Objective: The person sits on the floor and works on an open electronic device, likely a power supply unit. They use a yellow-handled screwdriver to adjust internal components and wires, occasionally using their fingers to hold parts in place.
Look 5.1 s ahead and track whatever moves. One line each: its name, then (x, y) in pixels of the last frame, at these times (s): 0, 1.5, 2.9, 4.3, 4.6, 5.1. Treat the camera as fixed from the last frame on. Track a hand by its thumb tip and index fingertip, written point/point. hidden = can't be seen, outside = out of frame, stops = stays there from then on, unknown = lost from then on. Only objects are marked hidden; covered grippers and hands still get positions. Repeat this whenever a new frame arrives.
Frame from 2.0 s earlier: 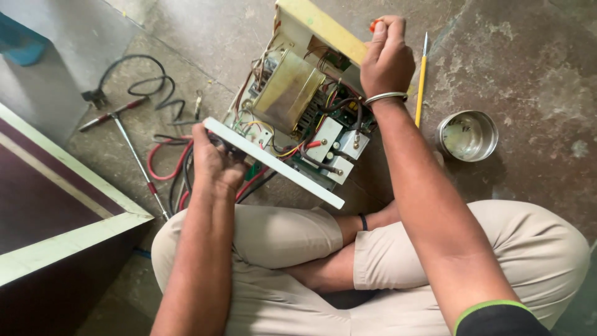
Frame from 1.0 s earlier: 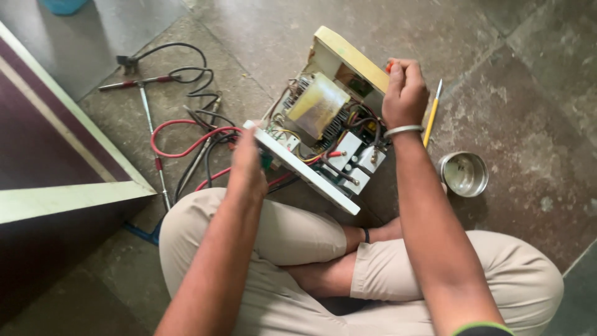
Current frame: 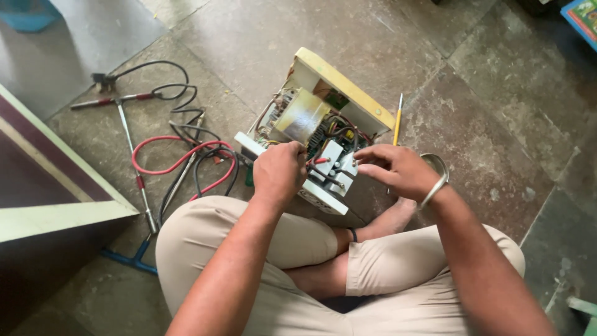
left hand: (303, 152)/(302, 153) (308, 149)/(313, 144) (317, 145)/(311, 141) (318, 147)/(310, 151) (322, 145)/(316, 150) (324, 146)/(319, 149)
right hand: (363, 170)/(356, 157) (347, 152)/(344, 146) (339, 144)/(332, 143) (353, 129)/(349, 125) stops

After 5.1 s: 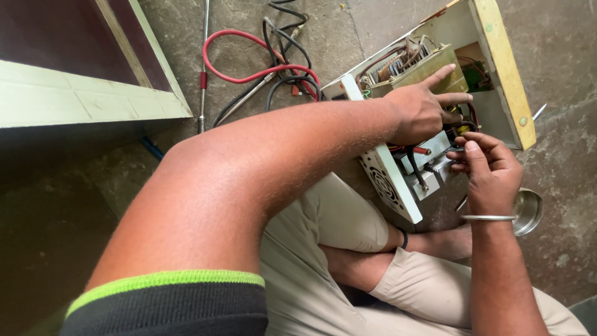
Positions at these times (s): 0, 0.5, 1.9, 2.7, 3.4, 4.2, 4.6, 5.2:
left hand: (419, 138)/(409, 138) (421, 128)/(417, 131) (425, 122)/(421, 128) (439, 107)/(432, 113) (438, 104)/(430, 114) (438, 107)/(429, 114) (424, 115)/(422, 120) (432, 112)/(419, 121)

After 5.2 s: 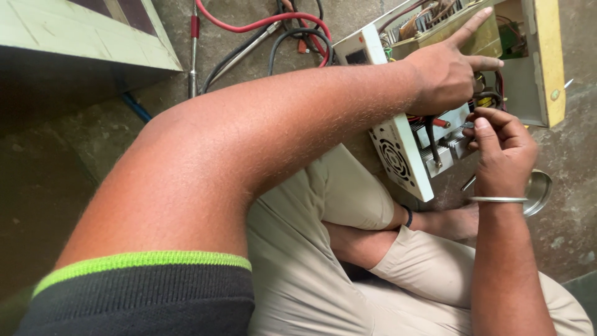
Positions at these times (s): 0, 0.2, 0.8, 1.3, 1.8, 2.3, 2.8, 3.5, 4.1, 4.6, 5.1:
left hand: (444, 92)/(428, 101) (435, 99)/(423, 105) (440, 94)/(425, 105) (402, 107)/(406, 106) (396, 118)/(424, 106) (381, 118)/(405, 111) (390, 109)/(389, 111) (400, 110)/(387, 113) (376, 113)/(403, 117) (384, 108)/(386, 112) (410, 68)/(468, 43)
right hand: (480, 119)/(480, 109) (473, 120)/(474, 110) (467, 121)/(469, 110) (463, 121)/(464, 110) (457, 120)/(459, 109) (452, 120)/(453, 108) (449, 125)/(451, 113) (515, 126)/(513, 120) (485, 119)/(485, 112) (491, 115)/(492, 106) (478, 115)/(481, 108)

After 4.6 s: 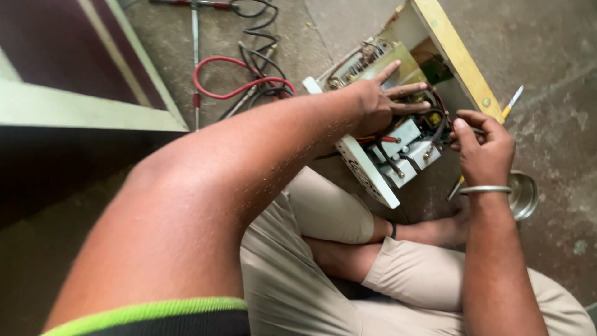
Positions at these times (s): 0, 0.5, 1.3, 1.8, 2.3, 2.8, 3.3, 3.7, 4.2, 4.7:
left hand: (361, 132)/(367, 135) (376, 97)/(418, 67) (366, 93)/(391, 43) (365, 95)/(391, 43) (359, 88)/(393, 46) (363, 98)/(397, 45) (364, 100)/(394, 49) (358, 99)/(389, 53) (362, 108)/(393, 54) (363, 110)/(392, 48)
right hand: (459, 120)/(459, 112) (451, 122)/(453, 115) (427, 141)/(433, 157) (411, 142)/(405, 154) (403, 147)/(406, 163) (402, 145)/(411, 164) (402, 147)/(411, 164) (402, 147)/(414, 160) (402, 145)/(414, 162) (405, 138)/(416, 155)

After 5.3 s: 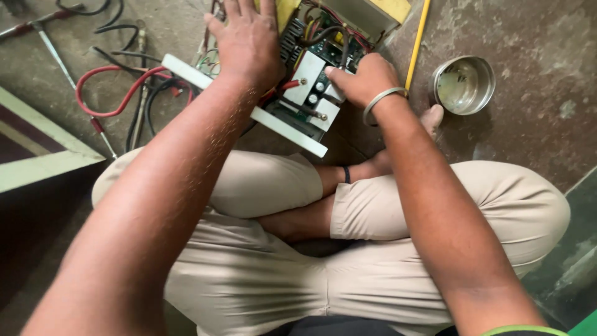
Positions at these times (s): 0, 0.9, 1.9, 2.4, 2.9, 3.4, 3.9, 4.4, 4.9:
small orange-handled tool: hidden hidden hidden hidden hidden (308, 35) (296, 37) (290, 40) (303, 58)
left hand: (270, 58)/outside (175, 81)/(176, 84) (190, 93)/(175, 85) (172, 44)/(190, 41) (299, 29)/(304, 45) (284, 43)/(293, 23) (273, 47)/(283, 28) (273, 49)/(277, 34) (279, 72)/(285, 44)
right hand: (330, 72)/(357, 78) (335, 79)/(370, 85) (337, 74)/(373, 82) (340, 57)/(359, 72) (317, 42)/(311, 23) (336, 33)/(328, 45) (325, 39)/(320, 42) (327, 39)/(320, 45) (327, 51)/(320, 60)

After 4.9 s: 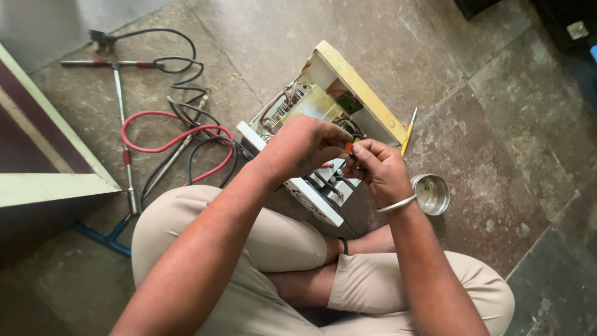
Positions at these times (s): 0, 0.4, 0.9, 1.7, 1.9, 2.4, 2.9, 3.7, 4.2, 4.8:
left hand: (342, 153)/(348, 138) (309, 143)/(302, 146) (320, 156)/(317, 155) (325, 151)/(316, 154) (328, 150)/(315, 154) (327, 151)/(320, 153) (328, 145)/(325, 148) (326, 142)/(324, 148) stops
right hand: (359, 146)/(351, 151) (445, 172)/(431, 163) (400, 167)/(394, 159) (386, 166)/(380, 160) (385, 165)/(378, 159) (384, 164)/(378, 158) (383, 161)/(377, 155) (383, 159)/(378, 154) (384, 158)/(379, 152) (378, 161)/(374, 155)

